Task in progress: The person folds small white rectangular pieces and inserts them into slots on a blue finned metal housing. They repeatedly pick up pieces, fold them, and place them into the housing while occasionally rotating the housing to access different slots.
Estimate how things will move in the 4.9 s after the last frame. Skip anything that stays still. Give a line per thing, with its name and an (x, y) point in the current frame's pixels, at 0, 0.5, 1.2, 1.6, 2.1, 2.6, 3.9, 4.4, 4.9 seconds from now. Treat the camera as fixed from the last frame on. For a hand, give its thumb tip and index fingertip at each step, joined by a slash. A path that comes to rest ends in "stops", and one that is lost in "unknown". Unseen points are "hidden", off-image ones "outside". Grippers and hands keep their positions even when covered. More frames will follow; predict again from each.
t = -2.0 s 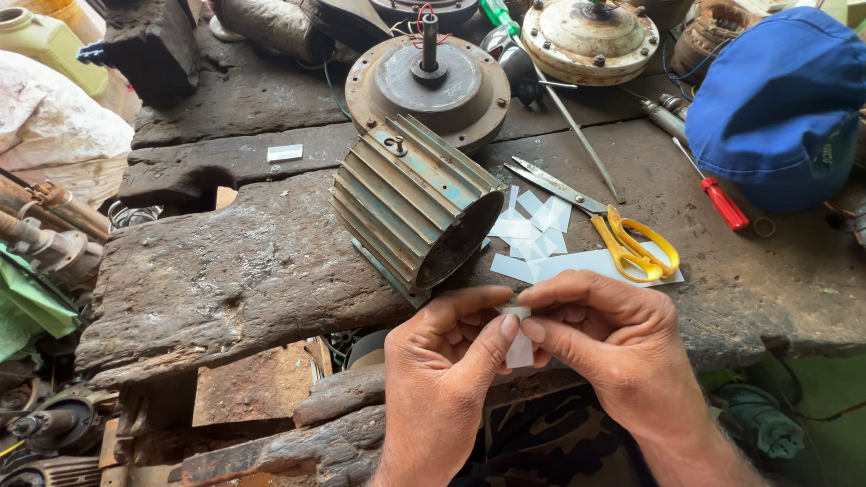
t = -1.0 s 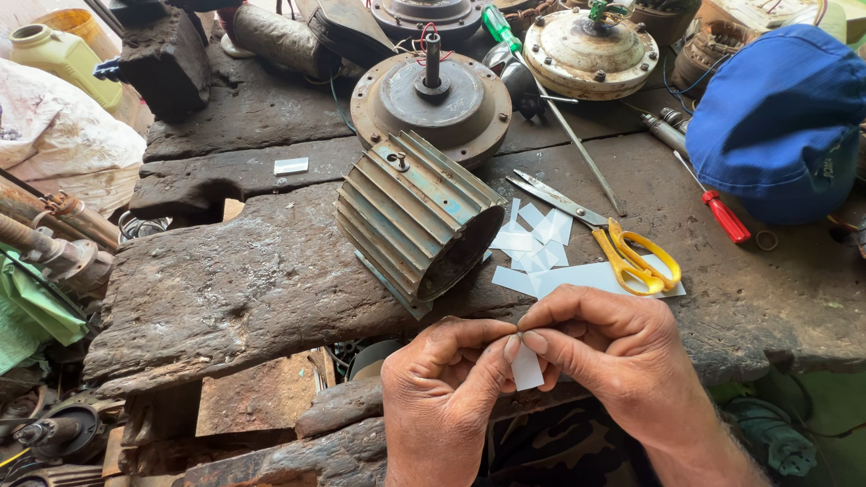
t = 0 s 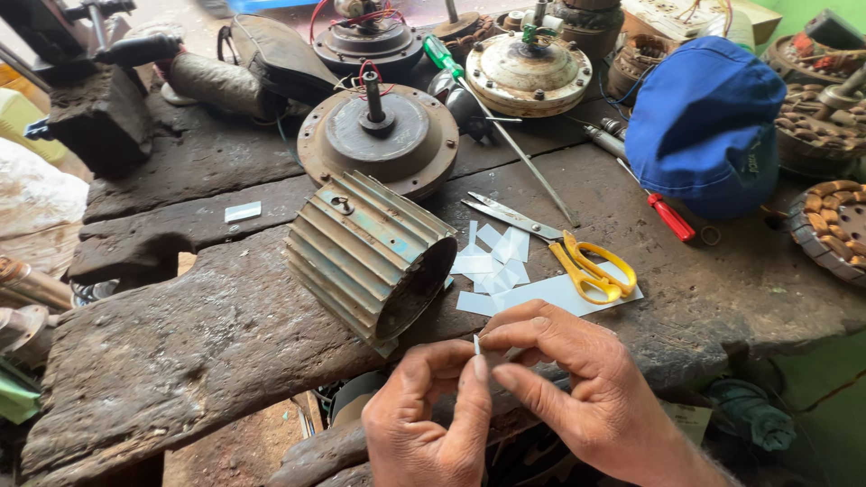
small white rectangular piece: (478, 348) (495, 381) (487, 375) (487, 366) (484, 350) (490, 374) (505, 390) (508, 387) (511, 385)
left hand: (476, 362)/(473, 352) (488, 368)/(478, 355) (483, 367)/(470, 359) (476, 365)/(473, 362) (459, 356)/(454, 345) (477, 368)/(467, 336) (492, 376)/(489, 362) (494, 365)/(487, 345) (500, 365)/(490, 363)
right hand: (504, 379)/(493, 353) (499, 367)/(500, 359) (490, 357)/(487, 355) (491, 370)/(486, 362) (503, 359)/(492, 344) (504, 366)/(493, 342) (514, 367)/(502, 357) (509, 372)/(504, 356) (518, 366)/(516, 360)

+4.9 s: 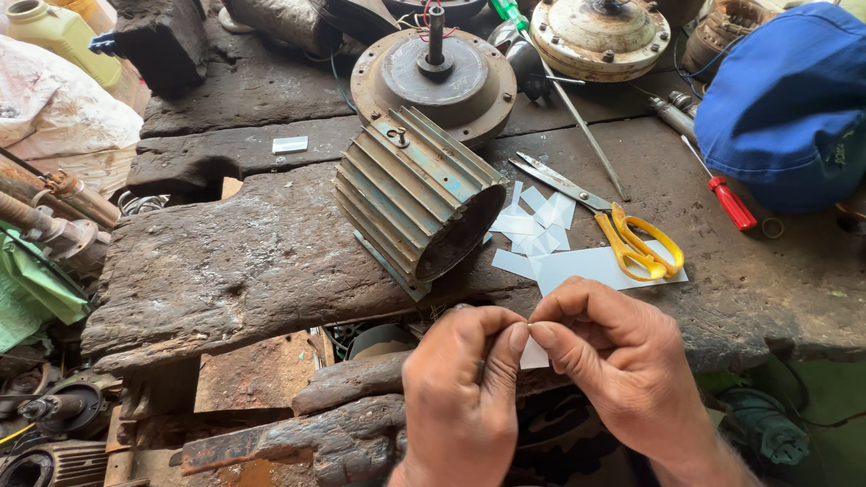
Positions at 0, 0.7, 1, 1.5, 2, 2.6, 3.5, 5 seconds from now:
small white rectangular piece: (532, 350) (533, 343) (536, 338) (542, 331) (529, 333) (519, 324) hidden hidden
left hand: (525, 329)/(515, 325) (519, 341)/(511, 331) (527, 337)/(508, 333) (516, 340)/(510, 300) (526, 345)/(519, 322) (499, 321)/(489, 307) (334, 162)/(383, 208) (352, 185)/(384, 222)
right hand: (540, 335)/(540, 328) (554, 336)/(538, 322) (534, 351)/(533, 340) (553, 325)/(537, 307) (548, 350)/(527, 330) (508, 346)/(500, 301) (467, 238)/(466, 222) (478, 244)/(478, 232)

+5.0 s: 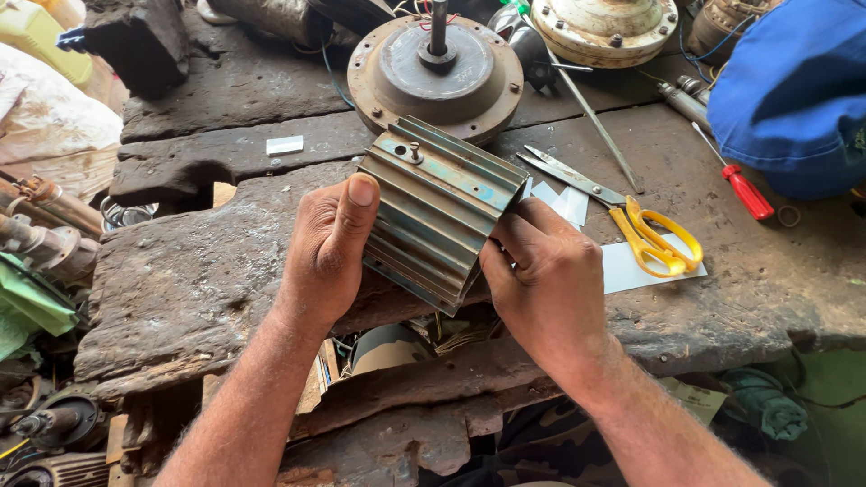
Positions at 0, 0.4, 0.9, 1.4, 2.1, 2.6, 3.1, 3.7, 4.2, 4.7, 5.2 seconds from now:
small white rectangular piece: hidden hidden hidden hidden (510, 256) (502, 268) (534, 335) (555, 368) (559, 373) (568, 382) (568, 381)
left hand: (358, 188)/(388, 223) (356, 188)/(388, 227) (357, 187)/(385, 226) (356, 191)/(384, 227) (352, 193)/(375, 231) (353, 187)/(370, 227) (331, 199)/(356, 168) (552, 350)/(543, 334) (554, 355)/(551, 337) (559, 366)/(556, 350) (562, 363)/(558, 348)
right hand: (487, 242)/(487, 230) (489, 248)/(486, 235) (484, 255)/(484, 241) (560, 235)/(558, 211) (518, 314)/(526, 263) (510, 340)/(516, 277) (555, 373)/(548, 351) (565, 355)/(558, 316) (573, 360)/(568, 339) stops

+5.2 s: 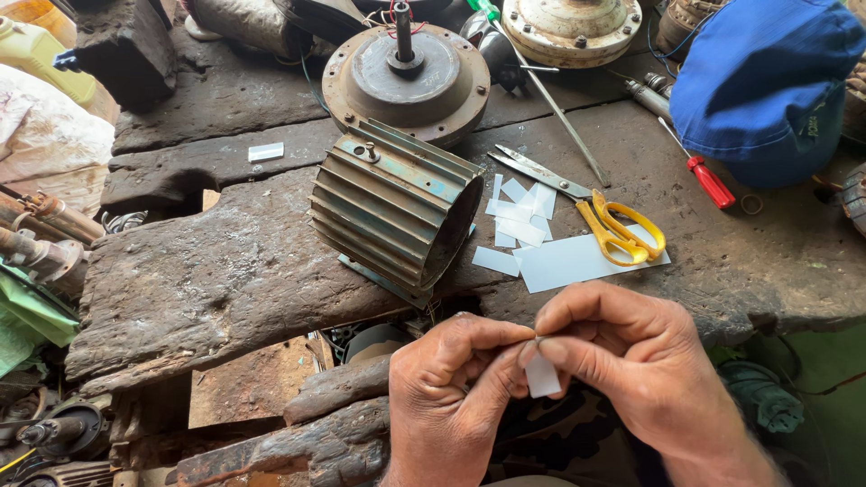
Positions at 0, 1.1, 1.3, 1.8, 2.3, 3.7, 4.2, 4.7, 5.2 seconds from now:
small white rectangular piece: (541, 369) (543, 368) (546, 364) (538, 349) (533, 335) (540, 371) (535, 324) (532, 356) (540, 358)
left hand: (533, 352)/(530, 338) (536, 342)/(522, 339) (547, 349)/(529, 337) (529, 348)/(524, 341) (494, 323)/(489, 311) (529, 356)/(529, 342) (538, 350)/(524, 319) (529, 335)/(516, 327) (537, 350)/(524, 342)
right hand: (552, 350)/(543, 329) (558, 349)/(551, 340) (549, 346)/(553, 334) (550, 361)/(544, 348) (545, 336)/(551, 315) (558, 352)/(546, 335) (539, 353)/(548, 327) (539, 338)/(542, 326) (547, 343)/(544, 339)

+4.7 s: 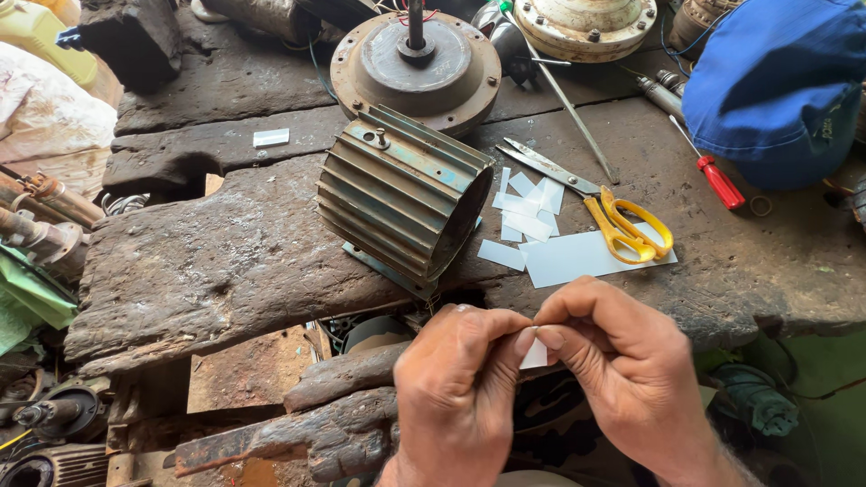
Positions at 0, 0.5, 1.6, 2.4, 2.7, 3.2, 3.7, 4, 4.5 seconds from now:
small white rectangular piece: (534, 352) (542, 354) (554, 335) (500, 294) (464, 230) (465, 233) (466, 237) hidden hidden
left hand: (532, 331)/(520, 322) (541, 345)/(528, 338) (534, 360)/(532, 302) (482, 323)/(453, 278) (286, 146)/(311, 144) (316, 188)/(335, 237) (337, 194)/(367, 234) (340, 193)/(370, 232) (342, 193)/(374, 230)
right hand: (542, 335)/(545, 322) (549, 339)/(547, 335) (573, 321)/(554, 309) (518, 311)/(515, 278) (465, 244)/(464, 224) (458, 241)/(454, 238) (462, 254)/(481, 229) (457, 241)/(458, 222) (462, 239)/(454, 218)

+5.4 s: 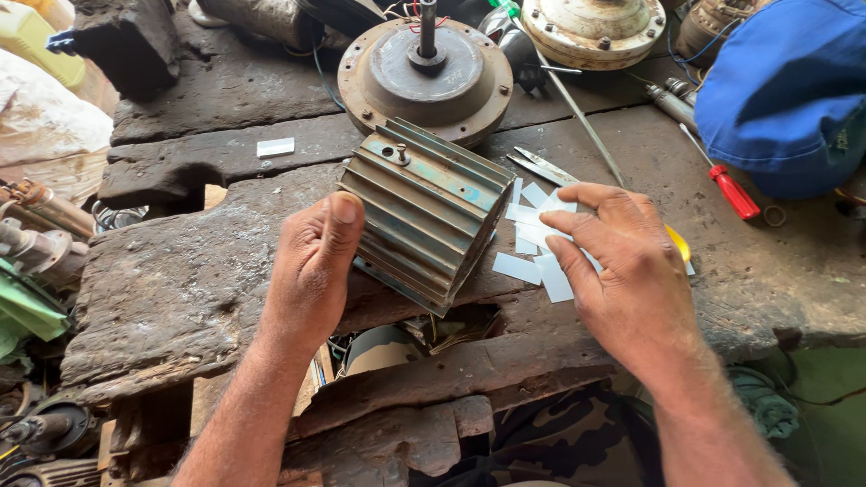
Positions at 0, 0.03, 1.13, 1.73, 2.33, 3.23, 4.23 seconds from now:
small white rectangular piece: (517, 268) (517, 268) (558, 337) (554, 373) (562, 380) (557, 336) (574, 377)
left hand: (341, 209)/(369, 245) (338, 207)/(363, 248) (533, 335)/(520, 311) (542, 353)/(542, 341) (549, 358)/(544, 346) (553, 349)/(543, 324) (561, 360)/(554, 357)
right hand: (543, 246)/(542, 219) (546, 249)/(545, 223) (576, 336)/(566, 289) (562, 356)/(555, 335) (570, 353)/(559, 334) (559, 359)/(559, 338) (567, 347)/(564, 340)

